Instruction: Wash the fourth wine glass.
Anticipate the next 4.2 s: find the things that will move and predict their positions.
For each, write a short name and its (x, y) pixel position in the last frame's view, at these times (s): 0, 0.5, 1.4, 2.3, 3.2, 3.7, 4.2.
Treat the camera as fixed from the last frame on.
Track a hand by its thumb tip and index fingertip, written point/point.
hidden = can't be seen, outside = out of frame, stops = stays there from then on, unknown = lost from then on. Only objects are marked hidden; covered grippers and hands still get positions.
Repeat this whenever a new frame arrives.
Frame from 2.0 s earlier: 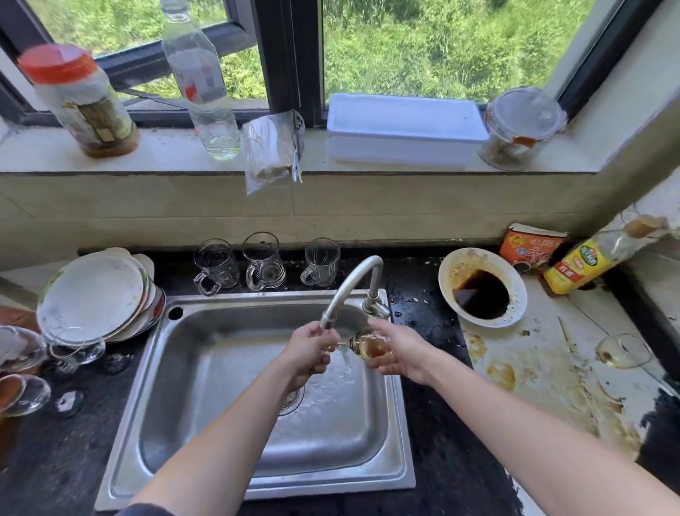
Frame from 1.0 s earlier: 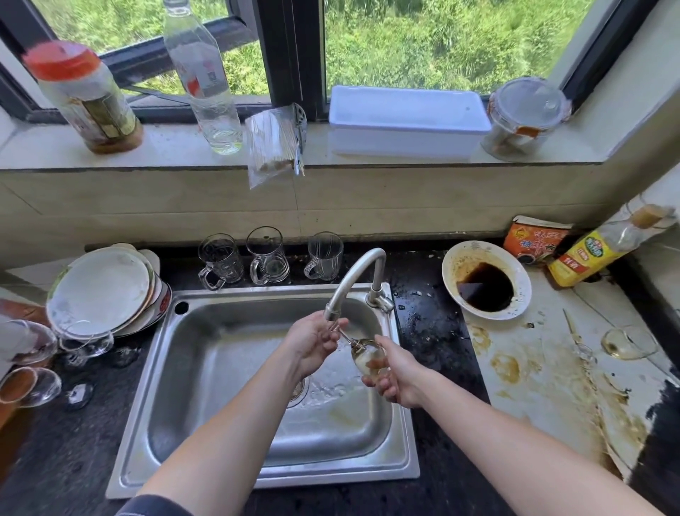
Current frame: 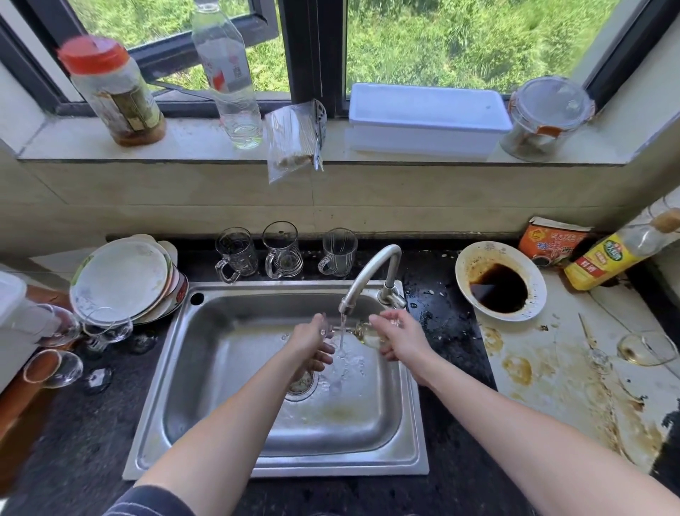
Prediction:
clear wine glass: (362, 333) (327, 339) (332, 344) (326, 338) (331, 335) (332, 328) (327, 340)
left hand: (319, 317)/(331, 338) (309, 375)/(318, 364) (318, 358)/(322, 359) (292, 321)/(292, 316) (315, 351)/(321, 359) (312, 341)/(314, 335) (313, 353)/(317, 356)
right hand: (370, 315)/(376, 318) (310, 350)/(321, 316) (320, 338)/(334, 321) (353, 348)/(346, 318) (346, 340)/(339, 341) (334, 328)/(339, 337) (327, 337)/(339, 350)

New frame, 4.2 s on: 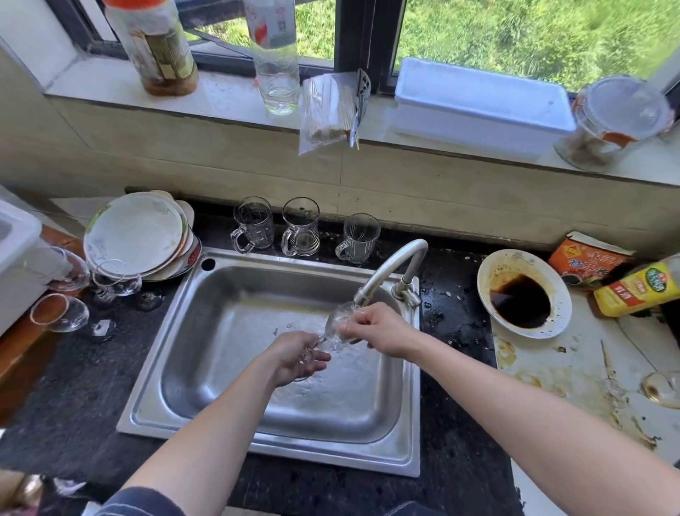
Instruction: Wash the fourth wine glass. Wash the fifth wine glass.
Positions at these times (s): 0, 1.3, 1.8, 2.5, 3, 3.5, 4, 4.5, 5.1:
clear wine glass: (336, 328) (330, 325) (337, 323) (342, 320) (341, 323) (310, 344) (242, 335) (96, 331) (97, 327)
left hand: (319, 338)/(322, 341) (309, 336)/(312, 340) (315, 309)/(307, 310) (303, 324)/(308, 334) (319, 344)/(322, 352) (291, 326)/(283, 329) (202, 345)/(213, 354) (46, 430)/(50, 441) (106, 393)/(111, 404)
right hand: (337, 325)/(347, 340) (333, 331)/(332, 332) (375, 326)/(375, 310) (366, 332)/(365, 300) (350, 318)/(355, 305) (348, 362)/(351, 337) (234, 357)/(247, 317) (85, 350)/(95, 307) (129, 333)/(141, 305)

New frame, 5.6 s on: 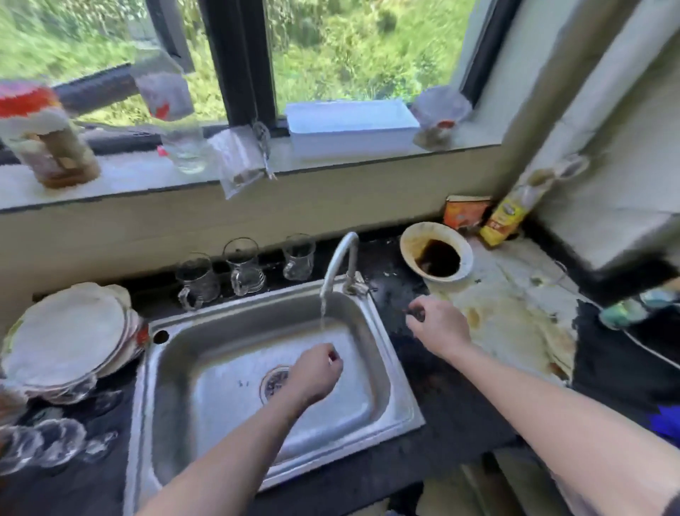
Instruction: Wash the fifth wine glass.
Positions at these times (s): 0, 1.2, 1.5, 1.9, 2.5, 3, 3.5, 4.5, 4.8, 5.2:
clear wine glass: (64, 443) (398, 302) (332, 338) (305, 343) (311, 341) (308, 338) (318, 338) (343, 323) (349, 313) (346, 315)
left hand: (336, 357)/(337, 364) (376, 307)/(374, 310) (317, 335)/(320, 341) (286, 349)/(290, 356) (281, 339)/(283, 347) (283, 341)/(282, 347) (291, 337)/(291, 340) (334, 314)/(333, 316) (332, 315)/(326, 305) (323, 312)/(326, 316)
right hand: (407, 315)/(410, 309) (416, 280)/(421, 268) (346, 314)/(346, 306) (303, 305)/(307, 310) (305, 309)/(312, 317) (305, 333)/(303, 318) (307, 310)/(318, 318) (341, 294)/(345, 296) (349, 279)/(355, 288) (352, 292)/(355, 286)

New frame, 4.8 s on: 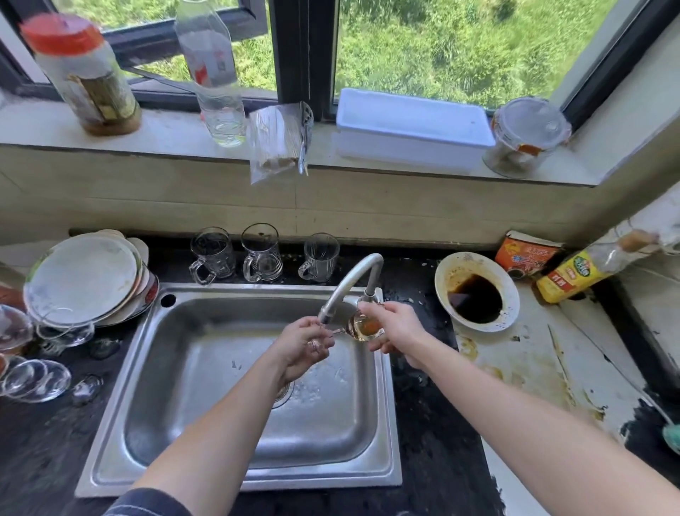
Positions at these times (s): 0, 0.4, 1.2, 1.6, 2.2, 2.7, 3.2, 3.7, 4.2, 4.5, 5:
clear wine glass: (359, 328) (358, 329) (358, 345) (356, 344) (302, 343) (301, 348) (298, 345) (298, 339) (295, 340) (295, 339) (301, 333)
left hand: (331, 336)/(327, 324) (323, 329)/(325, 335) (320, 328)/(325, 324) (313, 312)/(326, 339) (280, 374)/(284, 368) (280, 355)/(282, 357) (276, 360)/(279, 368) (278, 358)/(280, 369) (275, 350)/(277, 353) (275, 353)/(279, 358) (280, 349)/(284, 347)
right hand: (358, 305)/(365, 314) (357, 321)/(364, 312) (365, 333)/(363, 346) (365, 329)/(365, 335) (292, 357)/(302, 327) (292, 345)/(307, 335) (299, 355)/(300, 326) (304, 350)/(302, 342) (299, 345)/(304, 351) (297, 347)/(305, 354) (300, 330)/(301, 337)

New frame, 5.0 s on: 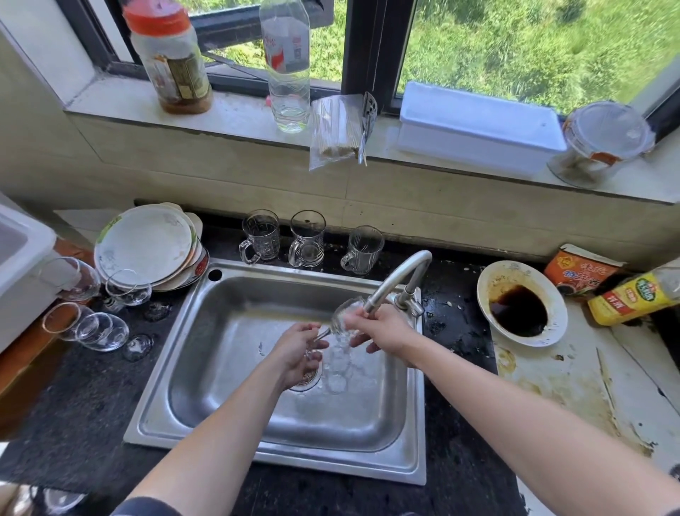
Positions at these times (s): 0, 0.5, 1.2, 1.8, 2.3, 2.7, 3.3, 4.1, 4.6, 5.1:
clear wine glass: (342, 320) (338, 340) (353, 323) (356, 340) (352, 339) (337, 354) (309, 353) (344, 325) (323, 370) (177, 434)
left hand: (318, 334)/(322, 332) (316, 314)/(304, 321) (323, 364)/(331, 351) (339, 359)/(342, 364) (328, 331)/(318, 328) (321, 330)/(309, 331) (274, 386)/(271, 392) (320, 352)/(319, 355) (302, 354)/(292, 360) (169, 424)/(137, 441)
right hand: (344, 317)/(344, 324) (345, 316)/(345, 327) (345, 334)/(358, 308) (349, 314)/(371, 327) (361, 342)/(366, 351) (358, 368)/(362, 377) (381, 323)/(381, 320) (424, 302)/(421, 310) (377, 359)/(379, 358) (274, 398)/(279, 398)

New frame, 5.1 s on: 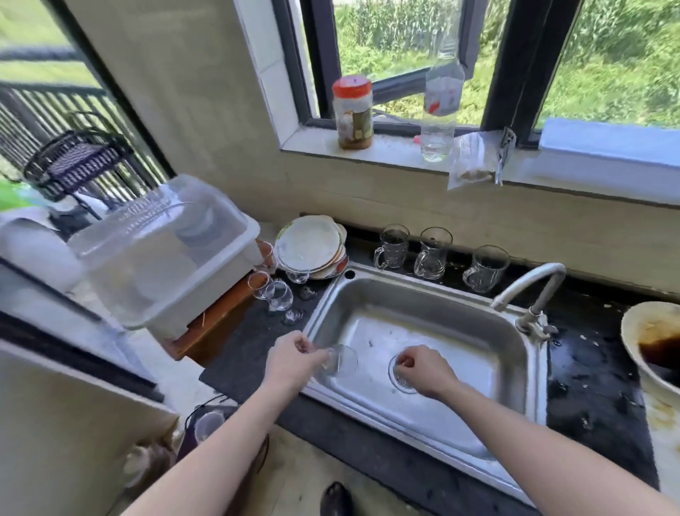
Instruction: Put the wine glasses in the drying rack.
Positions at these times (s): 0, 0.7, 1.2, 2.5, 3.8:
clear wine glass: (336, 361) (232, 326) (233, 326) outside hidden
left hand: (331, 352)/(312, 356) (222, 327)/(212, 329) (225, 324)/(215, 325) outside unknown
right hand: (398, 369)/(400, 372) (280, 317)/(287, 308) (285, 318)/(286, 320) outside unknown

